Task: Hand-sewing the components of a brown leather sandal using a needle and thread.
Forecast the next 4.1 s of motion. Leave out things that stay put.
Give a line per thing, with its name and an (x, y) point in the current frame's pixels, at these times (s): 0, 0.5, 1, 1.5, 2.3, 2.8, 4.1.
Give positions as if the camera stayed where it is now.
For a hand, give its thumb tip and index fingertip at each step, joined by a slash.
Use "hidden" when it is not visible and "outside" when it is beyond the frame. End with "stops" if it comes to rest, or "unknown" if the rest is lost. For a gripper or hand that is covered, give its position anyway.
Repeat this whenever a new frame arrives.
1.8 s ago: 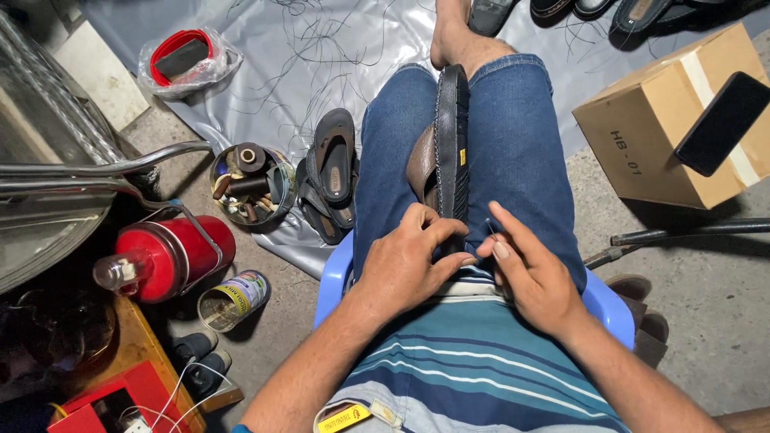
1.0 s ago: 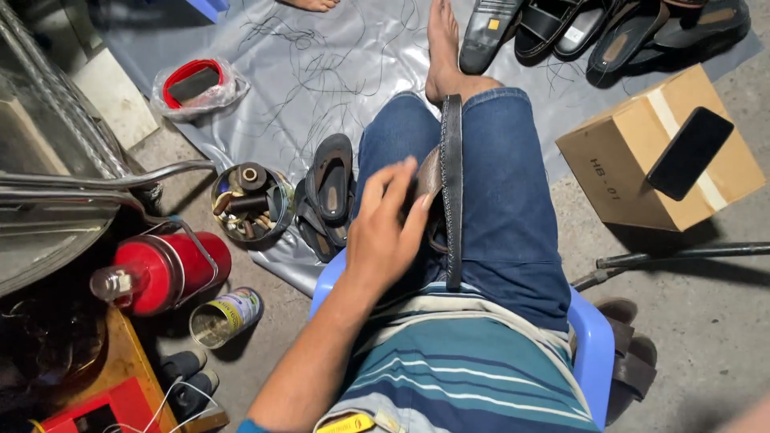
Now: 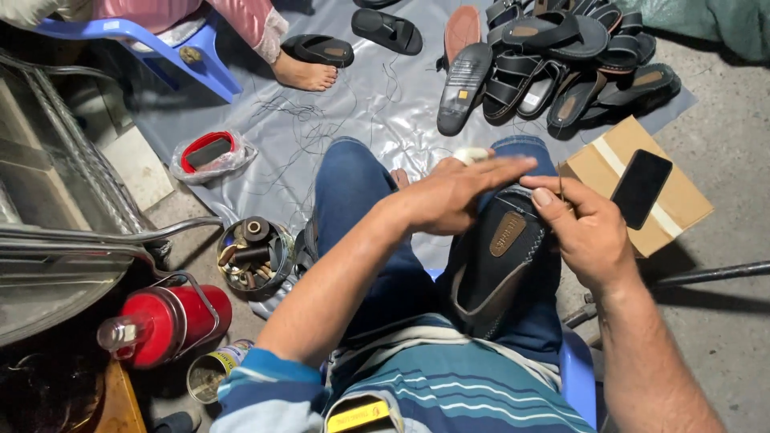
brown leather sandal with black sole: (500, 259) (478, 246) (480, 245) (462, 227) (440, 206) (454, 196) (467, 194)
wooden-handled sewing awl: (563, 202) (538, 180) hidden hidden hidden (509, 203) (529, 213)
left hand: (462, 213)/(525, 162) (469, 163)/(476, 182) (503, 159)/(515, 174) (179, 130)/(211, 108) (438, 239)/(436, 199) (457, 214)/(457, 205) (486, 215)/(487, 208)
right hand: (542, 198)/(529, 185) (528, 175)/(516, 157) (495, 166)/(476, 153) unknown

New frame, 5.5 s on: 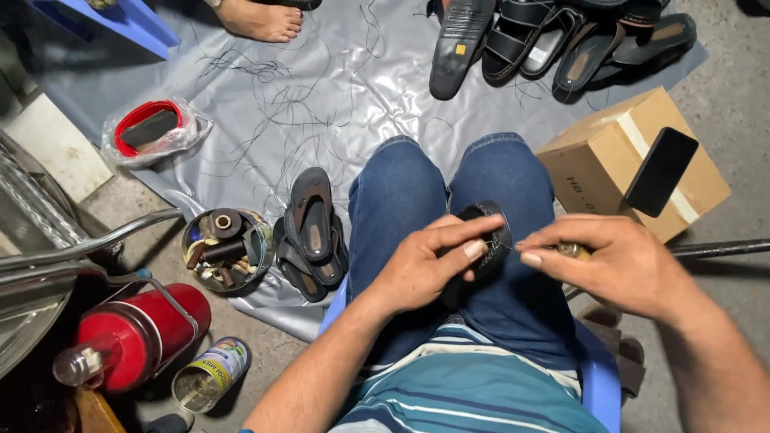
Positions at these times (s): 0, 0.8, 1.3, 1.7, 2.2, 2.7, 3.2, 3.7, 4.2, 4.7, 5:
brown leather sandal with black sole: (481, 247) (472, 250) (474, 241) (470, 247) (455, 234) (438, 241) (435, 240) (430, 249) stops
wooden-handled sewing awl: (565, 249) (551, 234) (543, 225) (546, 233) (507, 232) (503, 279) (513, 223) (552, 158) (587, 101) (568, 116) (691, 31)
thin white sewing thread: (511, 248) (601, 207) (486, 246) (492, 245) hidden hidden hidden (377, 233) hidden hidden hidden
left hand: (477, 252)/(499, 223) (440, 256)/(451, 239) (440, 294)/(453, 295) (470, 265)/(464, 238) (466, 265)/(440, 212) (443, 289)/(442, 252) (444, 262)/(426, 205) (213, 206)/(233, 202) outside outside outside
right hand: (538, 264)/(527, 243) (578, 218)/(575, 197) (520, 239)/(517, 232) (525, 247)/(508, 240) (481, 241)/(481, 238) (473, 288)/(474, 284) (484, 238)/(489, 238) (625, 24)/outside (613, 50)/(633, 12) (582, 70)/(575, 42) outside

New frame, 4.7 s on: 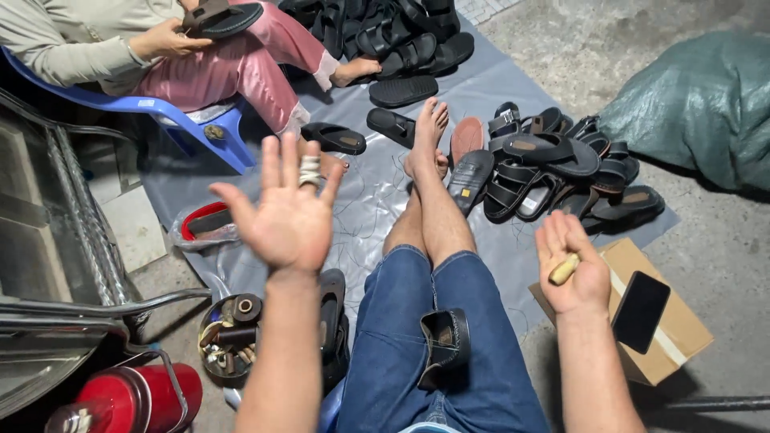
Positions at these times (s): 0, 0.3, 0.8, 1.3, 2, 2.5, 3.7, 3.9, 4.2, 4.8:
brown leather sandal with black sole: (444, 346) (444, 346) (438, 318) (446, 316) (452, 314) (471, 317) (462, 319) stops
wooden-handled sewing awl: (564, 268) (635, 233) (564, 289) (506, 333) (521, 334) (517, 339) (537, 353) (560, 384) (543, 346) (496, 342)
thin white sewing thread: hidden hidden hidden (378, 324) (385, 326) (473, 333) (504, 325) (504, 345) (492, 342) (466, 338)
left hand: (214, 191)/(276, 137) (173, 137)/(257, 84) (435, 348)/(438, 319) (454, 348)/(454, 334) (475, 338)/(477, 329) (455, 341)/(456, 340) (465, 350)/(466, 304) (464, 348)/(465, 304) (460, 350)/(465, 305) (460, 341)/(458, 300)
right hand: (573, 237)/(569, 216) (643, 188)/(645, 160) (505, 332)/(480, 316) (516, 356)/(475, 332) (522, 346)/(495, 325) (518, 352)/(505, 333) (512, 360)/(512, 359) (539, 405)/(558, 409) (513, 352)/(509, 345) (477, 345)/(471, 340)

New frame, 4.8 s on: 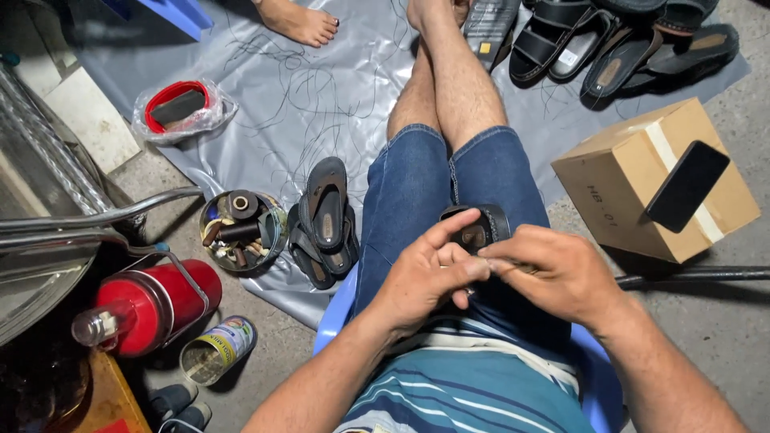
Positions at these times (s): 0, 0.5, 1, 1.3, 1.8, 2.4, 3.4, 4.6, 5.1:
brown leather sandal with black sole: (476, 232) (471, 235) (476, 239) (479, 240) (475, 235) (473, 224) (484, 223) (493, 217) (487, 217)
wooden-handled sewing awl: (520, 261) (623, 239) (570, 250) (564, 253) (543, 252) hidden hidden (554, 248) (593, 270)
thin white sewing thread: (484, 259) (518, 257) (501, 254) (507, 254) (452, 238) (387, 220) (393, 244) (406, 229) (533, 253)
left hand: (478, 266)/(472, 214) (447, 273)/(461, 263) (476, 292)/(475, 237) (471, 257)/(477, 228) (486, 270)/(480, 216) (281, 209)/(275, 205) (512, 252)/(514, 243) (500, 244)/(520, 216) (497, 243)/(524, 215)
right hand: (497, 265)/(489, 260) (590, 241)/(596, 185) (534, 261)/(524, 255) (528, 255)/(523, 255) (513, 246)/(512, 247) (578, 237)/(555, 213) (560, 262)/(543, 237) (552, 266)/(542, 242) (561, 281)/(555, 245)

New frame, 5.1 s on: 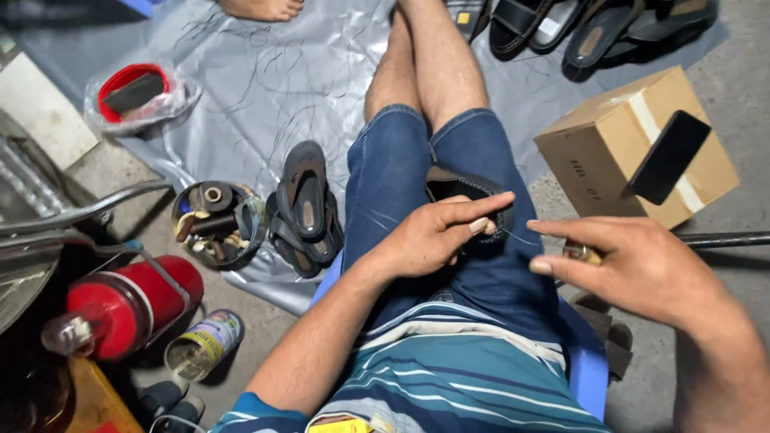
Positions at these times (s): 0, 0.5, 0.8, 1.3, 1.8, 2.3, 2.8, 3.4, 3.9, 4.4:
wooden-handled sewing awl: (580, 251) (563, 235) (566, 226) (536, 252) (766, 204) (561, 220) (560, 212) hidden hidden hidden
thin white sewing thread: (520, 237) (508, 237) (517, 228) (474, 243) (556, 211) (514, 240) (510, 226) (391, 210) (376, 225) (391, 219)
left hand: (482, 230)/(509, 199) (489, 253)/(504, 214) (503, 233)/(508, 221) (464, 259)/(469, 206) (434, 244)/(445, 232) (420, 332)/(433, 338) (471, 227)/(481, 207) (265, 192)/(242, 175) (475, 248)/(474, 237) (506, 237)/(509, 229)
right hand: (548, 264)/(542, 228) (538, 240)/(522, 243) (541, 230)/(528, 235) (518, 257)/(491, 241) (763, 182)/(728, 181) (535, 225)/(531, 226) (533, 235)/(525, 233) (562, 245)/(524, 217) (544, 248)/(501, 229) (562, 238)/(536, 216)

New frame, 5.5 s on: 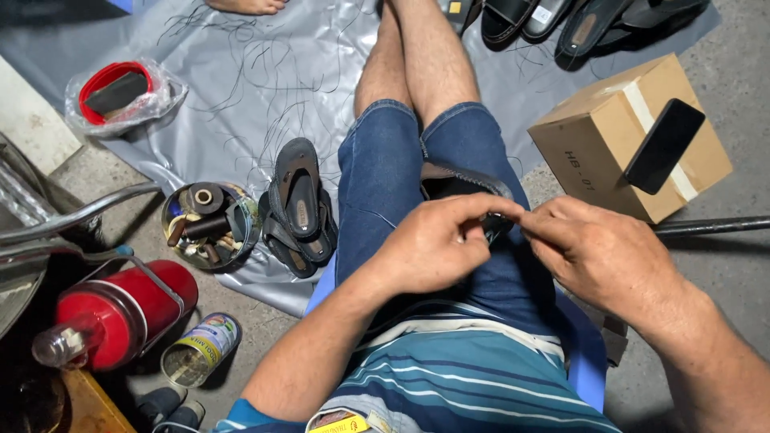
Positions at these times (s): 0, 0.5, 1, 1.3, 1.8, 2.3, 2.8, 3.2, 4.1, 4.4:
brown leather sandal with black sole: (469, 198) (471, 201) (469, 206) (469, 206) (466, 202) (455, 206) (458, 206) (462, 211) (454, 201) (455, 202)
wooden-handled sewing awl: hidden (523, 215) (560, 231) (580, 240) (536, 237) (544, 231) (550, 225) (567, 236) (527, 224) (532, 225)
thin white sewing thread: (383, 220) (385, 218) (521, 224) (517, 233) (475, 238) (508, 225) (498, 228) (504, 235) (373, 226) (371, 227)
left hand: (473, 244)/(514, 218) (489, 235)/(519, 196) (488, 223)/(506, 198) (485, 225)/(503, 199) (458, 256)/(463, 193) (444, 242)/(453, 232) (465, 292)/(468, 242) (477, 245)/(474, 208) (476, 241)/(470, 224) (479, 239)/(477, 228)
right hand: (539, 244)/(524, 223) (530, 240)/(518, 220) (602, 265)/(564, 228) (547, 256)/(537, 217) (513, 244)/(488, 226) (745, 133)/(701, 99) (527, 235)/(512, 226) (536, 247)/(534, 248) (544, 232)/(501, 219) (549, 230)/(506, 222)

